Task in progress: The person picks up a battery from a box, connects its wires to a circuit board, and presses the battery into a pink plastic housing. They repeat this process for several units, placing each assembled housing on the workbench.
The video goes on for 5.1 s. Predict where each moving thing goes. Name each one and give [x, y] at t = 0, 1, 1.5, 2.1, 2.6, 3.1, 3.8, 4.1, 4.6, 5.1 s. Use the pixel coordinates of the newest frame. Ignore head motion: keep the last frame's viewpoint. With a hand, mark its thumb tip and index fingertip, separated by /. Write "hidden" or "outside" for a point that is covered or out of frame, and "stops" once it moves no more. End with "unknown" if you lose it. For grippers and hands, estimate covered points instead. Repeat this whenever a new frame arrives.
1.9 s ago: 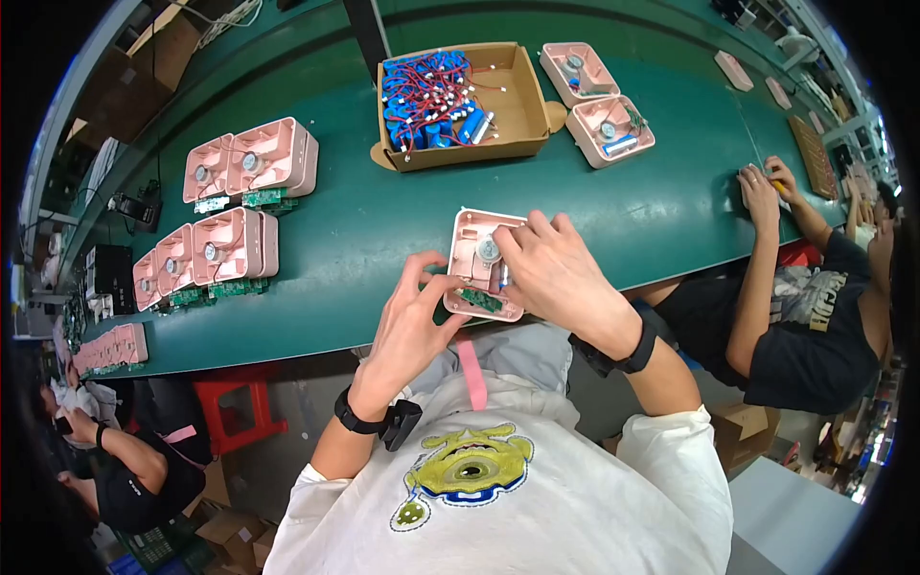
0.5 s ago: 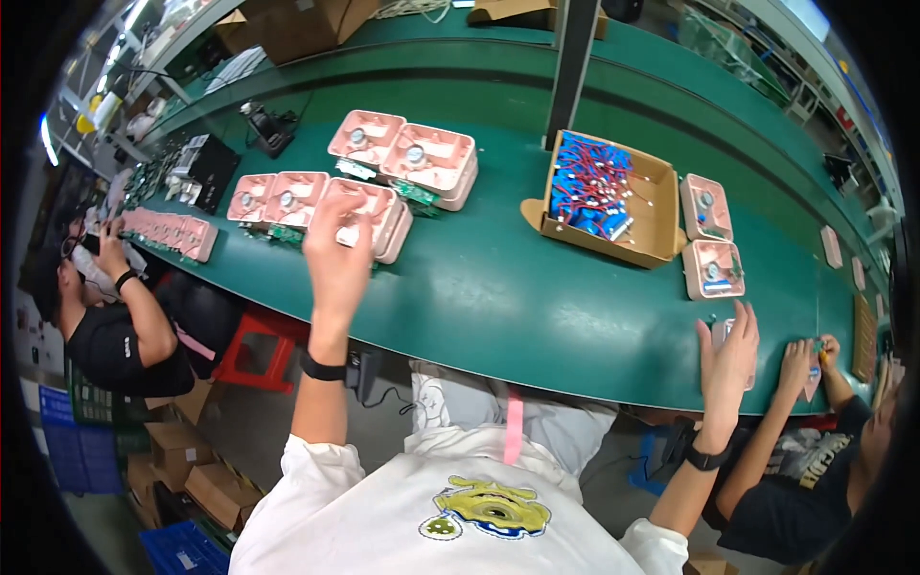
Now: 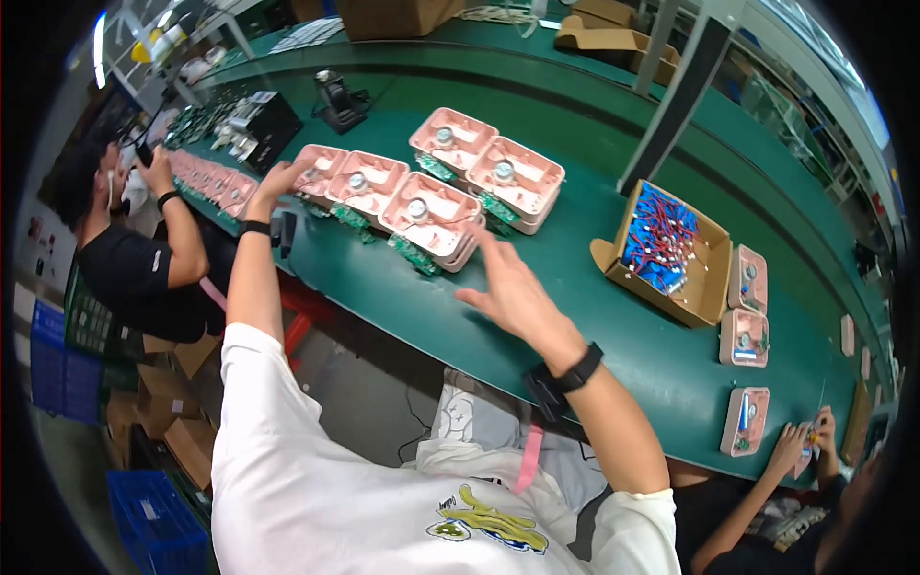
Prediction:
pink plastic housing: [430, 218] [542, 281] [637, 360] [630, 376] [635, 384] stops
stack of pink housings: [318, 170] [398, 187] stops
green circuit board: [413, 254] [520, 321] [597, 381] [602, 369] [605, 357] [608, 352] [613, 352] [620, 354] [624, 363] [631, 362]
left hand: [313, 158]/[299, 170] [362, 173]/[342, 170] [603, 376]/[589, 363] [605, 374]/[594, 358] [608, 364]/[603, 348] [611, 356]/[611, 342] [612, 354]/[614, 340] [612, 356]/[617, 342] [615, 368]/[623, 350] [618, 369]/[625, 349]
right hand: [461, 293]/[478, 223] [547, 328]/[558, 323] [611, 409]/[617, 410] [630, 409]/[638, 419] [683, 379]/[676, 370] [680, 369]/[667, 358] [641, 366]/[645, 360] [633, 364]/[638, 358] [635, 369]/[640, 366] [637, 365]/[643, 365]

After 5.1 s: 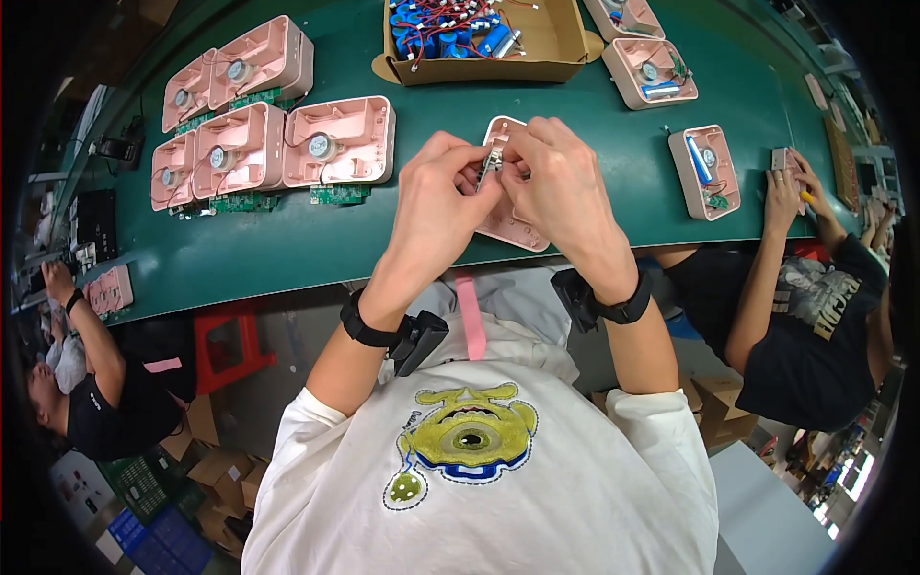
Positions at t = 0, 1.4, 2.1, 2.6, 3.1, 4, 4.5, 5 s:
green circuit board: [489, 164] [478, 165] [475, 164] [488, 166] [496, 164] [484, 180] [478, 186] [474, 183]
left hand: [488, 179]/[485, 151] [481, 180]/[477, 153] [480, 177]/[475, 152] [491, 178]/[488, 151] [494, 183]/[487, 156] [487, 196]/[486, 166] [484, 198]/[478, 170] [482, 197]/[478, 171]
right hand: [512, 162]/[516, 158] [511, 159]/[516, 154] [512, 164]/[514, 154] [516, 165]/[511, 158] [519, 176]/[517, 170] [537, 61]/[529, 44] [529, 30]/[526, 20] [525, 64]/[524, 70]

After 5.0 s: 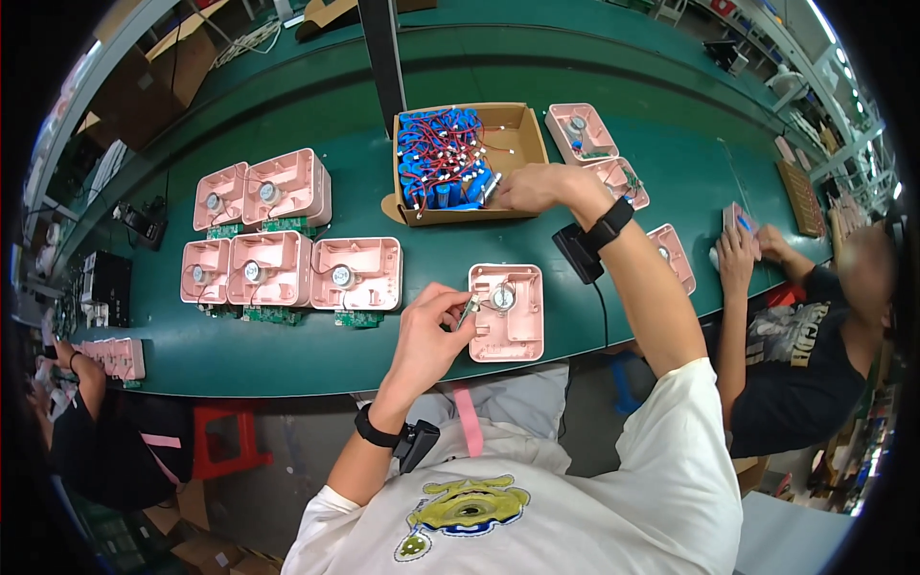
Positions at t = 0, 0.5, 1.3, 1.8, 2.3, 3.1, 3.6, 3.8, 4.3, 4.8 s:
pink plastic housing: [506, 312] [506, 312] [506, 312] [506, 312] [506, 312] [506, 312] [492, 314] [496, 312] [497, 299] [548, 289]
blue battery with wires: hidden [485, 194] [543, 295] [524, 322] [512, 339] [515, 334] [513, 301] [483, 309] [479, 305] [539, 303]
green circuit board: [467, 309] [465, 309] [464, 303] [475, 301] [475, 309] [495, 337] [641, 308] stops
left hand: [474, 321]/[470, 299] [471, 319]/[467, 295] [472, 307]/[465, 292] [477, 303]/[472, 289] [478, 309]/[478, 291] [481, 317]/[476, 301] [483, 362]/[474, 324] [483, 359]/[475, 323] [480, 352]/[465, 322] [492, 359]/[470, 298]
right hand: [503, 201]/[502, 204] [497, 187]/[493, 181] [529, 255]/[505, 237] [495, 302]/[502, 294] [496, 301]/[502, 301] [520, 339]/[518, 317] [511, 319]/[501, 303] [495, 307]/[480, 295] [493, 315]/[479, 297] [538, 315]/[545, 279]

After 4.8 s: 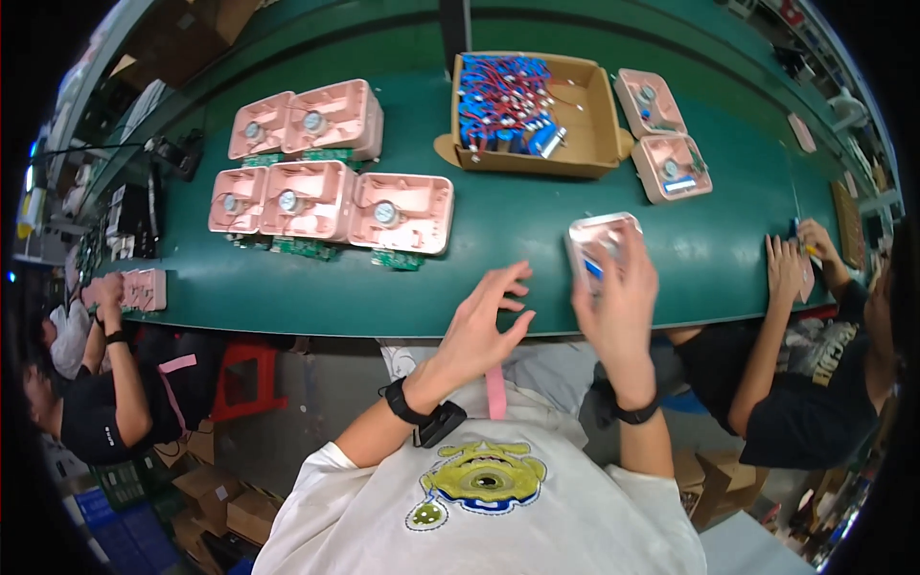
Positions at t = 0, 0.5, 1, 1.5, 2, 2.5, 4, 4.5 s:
pink plastic housing: [604, 256] [700, 266] stops
pink plastic housing: [401, 213] [408, 207] [488, 271] [527, 284] [541, 287] stops
blue battery with wires: [594, 269] [699, 270] stops
green circuit board: [398, 260] [396, 251] [440, 274] [474, 272] [478, 267] [477, 254] [492, 262] [492, 262]
left hand: [533, 320]/[521, 252] [400, 244]/[358, 232] [460, 281]/[442, 236] [490, 284]/[487, 243] [491, 265]/[484, 250] [491, 258]/[485, 246] [501, 264]/[502, 249] [502, 267]/[503, 252]
right hand: [587, 282]/[601, 245] [524, 257]/[519, 228] [496, 223]/[513, 202] [549, 205]/[537, 199] [559, 225]/[546, 222] [528, 254]/[528, 253] [571, 143]/[570, 137] [570, 116]/[551, 107]

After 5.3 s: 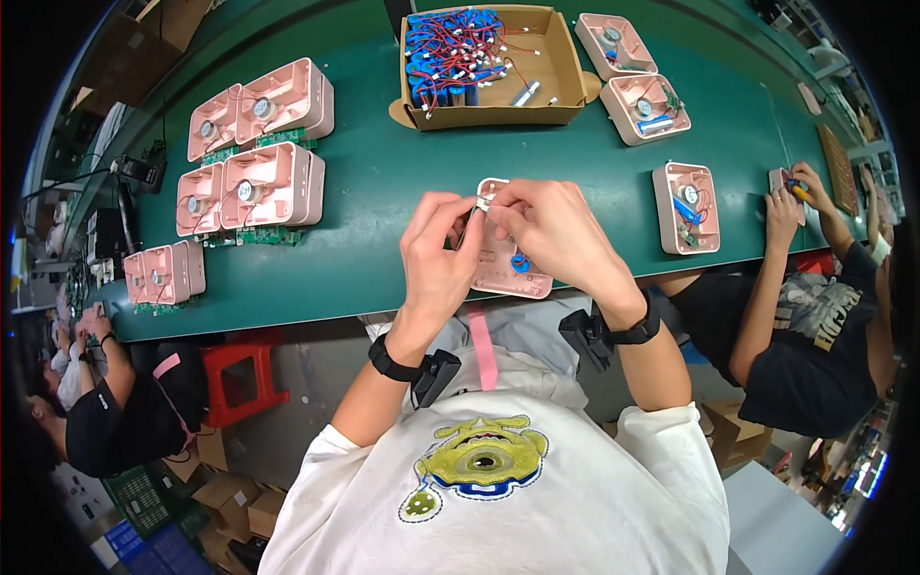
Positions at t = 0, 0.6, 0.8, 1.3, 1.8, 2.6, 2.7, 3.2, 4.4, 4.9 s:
pink plastic housing: [509, 244] [509, 244] [509, 244] [509, 244] [509, 244] [505, 235] [504, 234] [538, 209] [682, 191] [682, 191]
stack of pink housings: [269, 185] [269, 185] [269, 185] [269, 185] [269, 185] [269, 185] [269, 185] [269, 185] [239, 204] [376, 223]
stack of pink housings: [198, 200] [198, 200] [198, 200] [198, 200] [198, 200] [198, 200] [198, 200] [198, 200] [210, 197] [307, 204]
blue battery with wires: [520, 262] [518, 264] [519, 263] [515, 263] [516, 246] [468, 233] [470, 234] [514, 217] [681, 203] [681, 203]
green circuit board: [471, 217] [472, 221] [471, 217] [469, 230] [470, 207] [701, 205] stops
left hand: [479, 214]/[472, 200] [479, 218]/[477, 204] [479, 217]/[477, 203] [476, 221]/[477, 205] [475, 217]/[476, 196] [485, 290]/[476, 257] [483, 289]/[475, 255] [509, 284]/[504, 238] [203, 187]/[201, 202] [300, 203]/[285, 210]
right hand: [503, 212]/[503, 214] [503, 211]/[507, 214] [501, 211]/[506, 214] [500, 214]/[505, 217] [534, 241]/[543, 232] [497, 242]/[479, 216] [499, 239]/[481, 213] [515, 257]/[531, 207] [328, 237]/[287, 148] [445, 260]/[430, 182]

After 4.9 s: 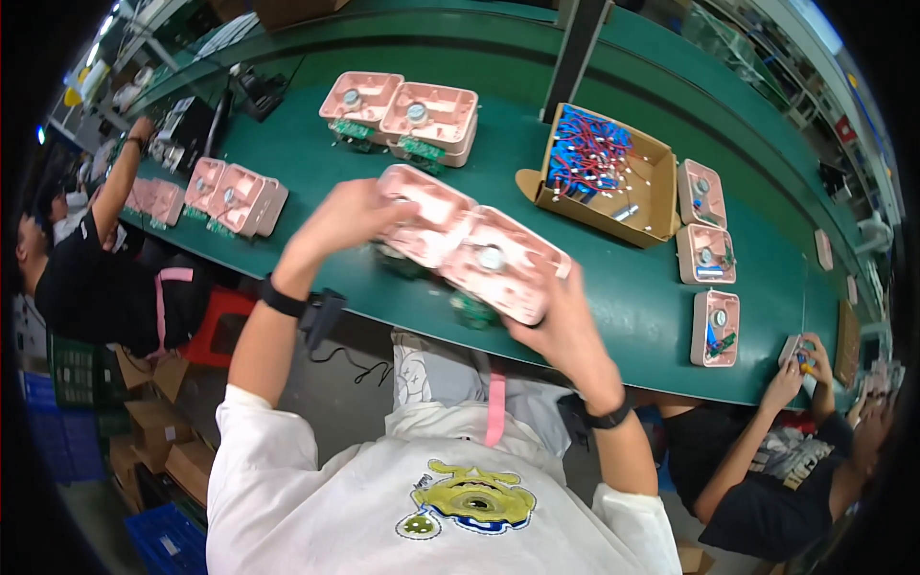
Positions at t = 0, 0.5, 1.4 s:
stack of pink housings: [503, 264] [584, 297] [584, 297]
stack of pink housings: [423, 216] [541, 236] [541, 236]
stack of pink housings: [247, 198] [247, 198] [282, 203]
stack of pink housings: [207, 184] [207, 184] [256, 166]
left hand: [414, 211]/[390, 209] [464, 171]/[439, 159] [248, 178]/[249, 178]
right hand: [513, 318]/[534, 250] [622, 358]/[664, 291] [312, 248]/[297, 175]

